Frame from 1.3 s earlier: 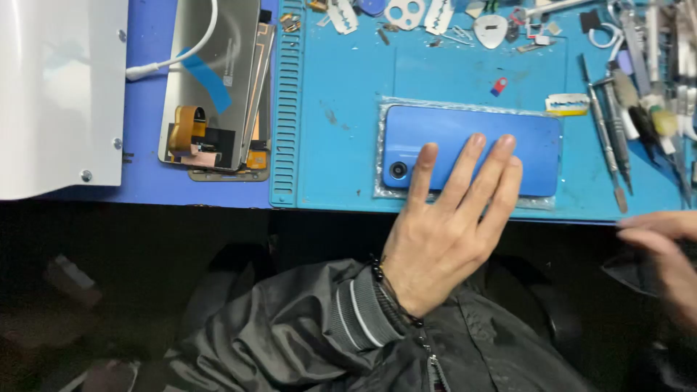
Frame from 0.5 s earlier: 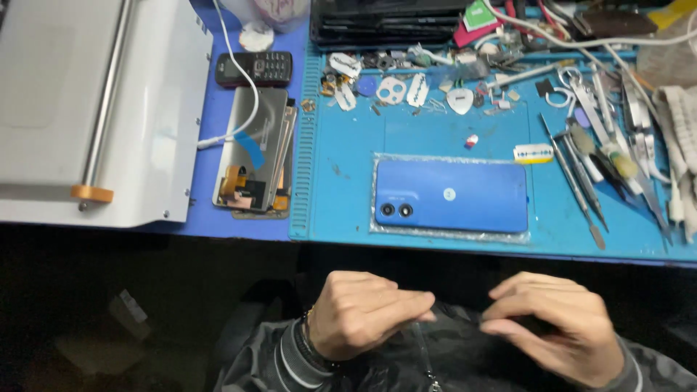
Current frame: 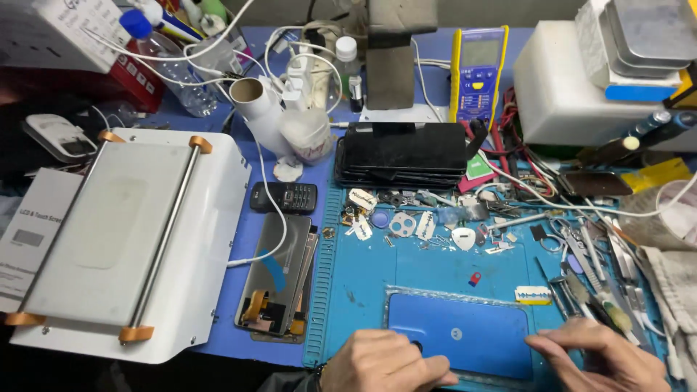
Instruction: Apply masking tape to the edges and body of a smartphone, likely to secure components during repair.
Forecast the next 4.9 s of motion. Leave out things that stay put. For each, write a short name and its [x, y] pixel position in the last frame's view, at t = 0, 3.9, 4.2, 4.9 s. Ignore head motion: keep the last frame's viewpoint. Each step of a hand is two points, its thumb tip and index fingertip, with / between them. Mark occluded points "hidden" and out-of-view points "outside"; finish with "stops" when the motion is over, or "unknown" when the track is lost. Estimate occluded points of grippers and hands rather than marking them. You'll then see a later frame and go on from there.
left hand: [449, 374]/[442, 373] outside outside/[544, 374] outside/[516, 379]

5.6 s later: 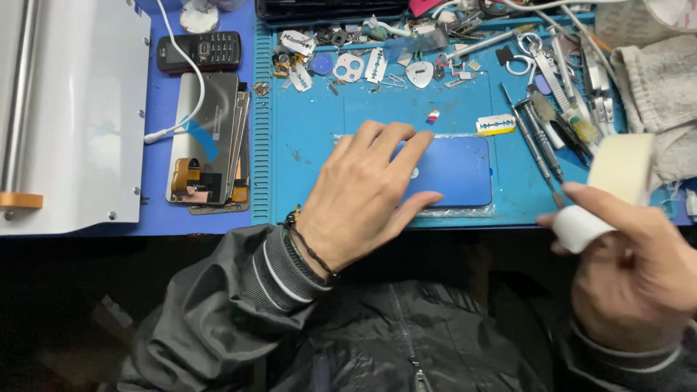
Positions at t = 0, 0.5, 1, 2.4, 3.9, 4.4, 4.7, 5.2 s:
blue Motorola smartphone: [419, 172] [419, 172] [423, 182] [443, 209] [290, 345] [272, 339] [290, 298] [455, 218]
cream masking tape roll: [619, 187] [689, 204] [635, 155] [485, 155] [336, 24] [262, 59] [467, 156] [543, 214]
clear bubble wrap sleeve: [418, 177] [418, 177] [418, 177] [427, 171] [241, 45] [162, 76] [174, 104] [174, 104]
left hand: [436, 191]/[424, 139] [434, 216]/[425, 127] [426, 206]/[435, 130] [424, 201]/[421, 200] [300, 352]/[287, 376] [286, 333]/[276, 363] [306, 318]/[297, 324] [410, 210]/[420, 218]
right hand: [599, 218]/[583, 197] [640, 236]/[628, 200] [574, 174]/[606, 131] [463, 190]/[439, 163] [288, 21]/outside [236, 66]/[229, 25] [438, 150]/[438, 84] [512, 236]/[527, 171]

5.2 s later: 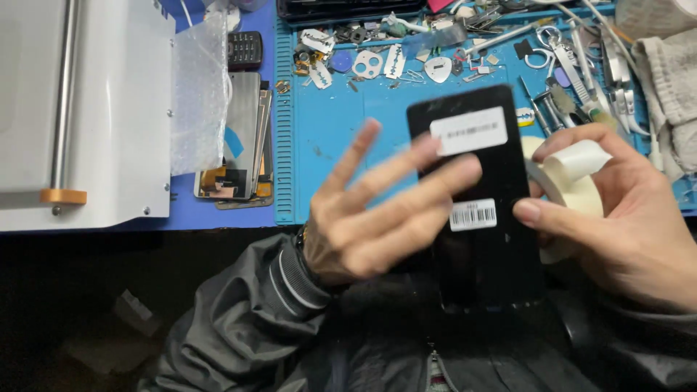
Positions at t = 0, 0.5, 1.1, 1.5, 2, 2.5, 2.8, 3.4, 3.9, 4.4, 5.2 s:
blue Motorola smartphone: [476, 201] [468, 168] [491, 209] [490, 221] [488, 196] [506, 122] [503, 115] [498, 121] [439, 164] [436, 175] [439, 177]
cream masking tape roll: [561, 198] [547, 177] [569, 210] [572, 221] [570, 192] [576, 148] [572, 148] [582, 149] [527, 183] [512, 212] [526, 195]
left hand: [432, 196]/[442, 202] [470, 188]/[471, 154] [484, 227]/[463, 161] [436, 137]/[443, 155] [405, 101]/[436, 128] [467, 200]/[466, 227] [431, 188]/[448, 210] [429, 252]/[434, 196] [442, 174]/[443, 150] [443, 187]/[441, 157] [480, 201]/[441, 146]
right hand: [530, 221]/[545, 158] [513, 199]/[545, 139] [535, 244]/[559, 183] [540, 264]/[570, 202] [544, 229]/[566, 164] [561, 148]/[537, 113] [553, 140]/[520, 107] [545, 156]/[589, 95] [528, 198]/[525, 142] [525, 227]/[511, 237] [490, 199]/[499, 206]

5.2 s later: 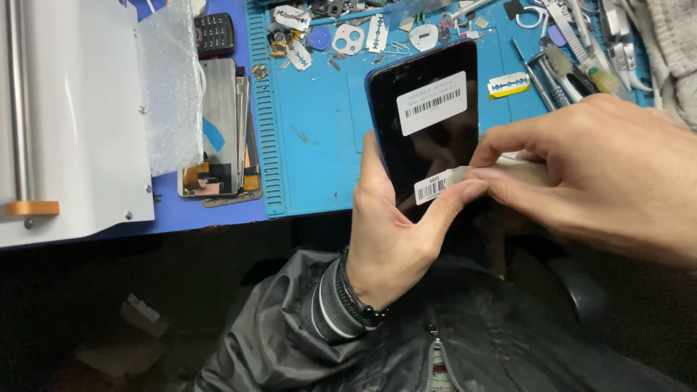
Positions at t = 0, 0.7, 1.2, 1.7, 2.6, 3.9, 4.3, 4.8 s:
blue Motorola smartphone: [430, 163] [453, 185] [475, 206] [497, 163] [440, 182] [458, 185] [472, 152] [465, 152]
cream masking tape roll: [528, 174] [596, 212] [607, 236] [569, 193] [572, 175] [590, 201] [564, 176] [525, 169]
left hand: [476, 188]/[431, 128] [469, 222]/[452, 152] [471, 246]/[469, 163] [498, 245]/[485, 129] [456, 259]/[480, 151] [450, 213]/[445, 136] [490, 193]/[449, 79] [480, 225]/[484, 89]
right hand: [489, 181]/[499, 187] [556, 231]/[533, 223] [565, 260]/[537, 266] [540, 242]/[532, 249] [573, 208]/[559, 223] [527, 206]/[511, 233] [509, 181]/[509, 207] [512, 220]/[498, 210]

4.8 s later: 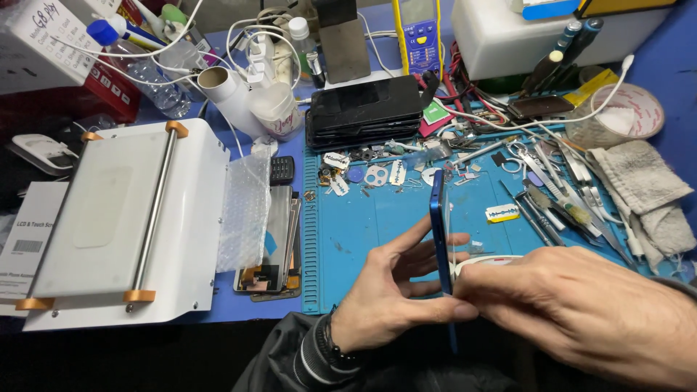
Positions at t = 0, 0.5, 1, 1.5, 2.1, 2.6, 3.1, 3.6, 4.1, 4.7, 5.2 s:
blue Motorola smartphone: [444, 261] [439, 268] [437, 278] [411, 252] [409, 252] [405, 248] [379, 256] [369, 263] [364, 253] [384, 256] [414, 269]
cream masking tape roll: [495, 275] [517, 288] [541, 267] [510, 230] [508, 236] [495, 241] [460, 267] [467, 281] [502, 242] [463, 260] [459, 247]
left hand: [459, 318]/[454, 217] [463, 331]/[458, 229] [441, 335]/[456, 236] [426, 293]/[432, 222] [424, 289]/[437, 234] [434, 275]/[431, 251] [426, 288]/[415, 263] [425, 298]/[410, 274] [381, 248]/[378, 238] [409, 257]/[405, 247] [412, 259]/[420, 239]
right hand: [492, 318]/[480, 309] [510, 325]/[496, 330] [514, 283]/[514, 301] [489, 251]/[483, 250] [477, 250]/[489, 249] [471, 257]/[472, 257] [451, 290]/[438, 290] [443, 282]/[443, 294] [462, 251]/[495, 212] [439, 270]/[433, 224] [449, 266]/[436, 214]

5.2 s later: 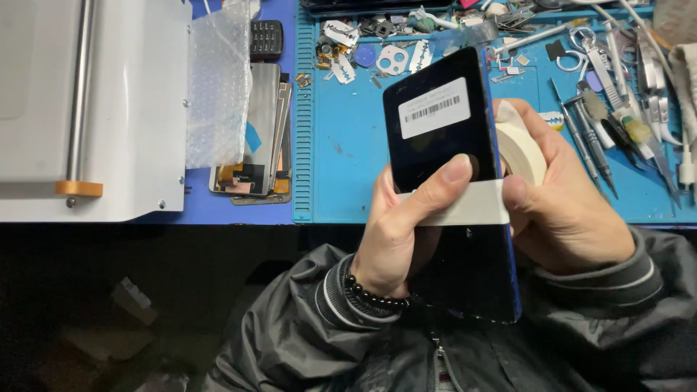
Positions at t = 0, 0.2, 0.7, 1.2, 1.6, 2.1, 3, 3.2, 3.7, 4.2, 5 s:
blue Motorola smartphone: [452, 185] [448, 179] [462, 141] [455, 132] [446, 121] [450, 120] [449, 105] [443, 102] [450, 119] [440, 120] [462, 113]
cream masking tape roll: [517, 161] [529, 179] [558, 166] [552, 159] [549, 195] [557, 190] [565, 184] [547, 186] [539, 180] [588, 180] [552, 199]
left hand: [455, 171]/[466, 144] [451, 167]/[461, 149] [440, 171]/[441, 154] [459, 165]/[493, 135] [451, 145]/[479, 115] [458, 153]/[457, 86] [446, 221]/[399, 61] [451, 170]/[436, 92] [482, 202]/[480, 163] [478, 197]/[480, 188] [456, 160]/[428, 97]
right hand: [505, 184]/[487, 113] [503, 174]/[511, 116] [511, 179]/[554, 115] [505, 171]/[550, 99] [526, 202]/[527, 129] [533, 203]/[551, 135] [528, 208]/[569, 134] [504, 210]/[557, 137] [473, 253]/[476, 154] [528, 202]/[531, 154] [513, 201]/[517, 236]

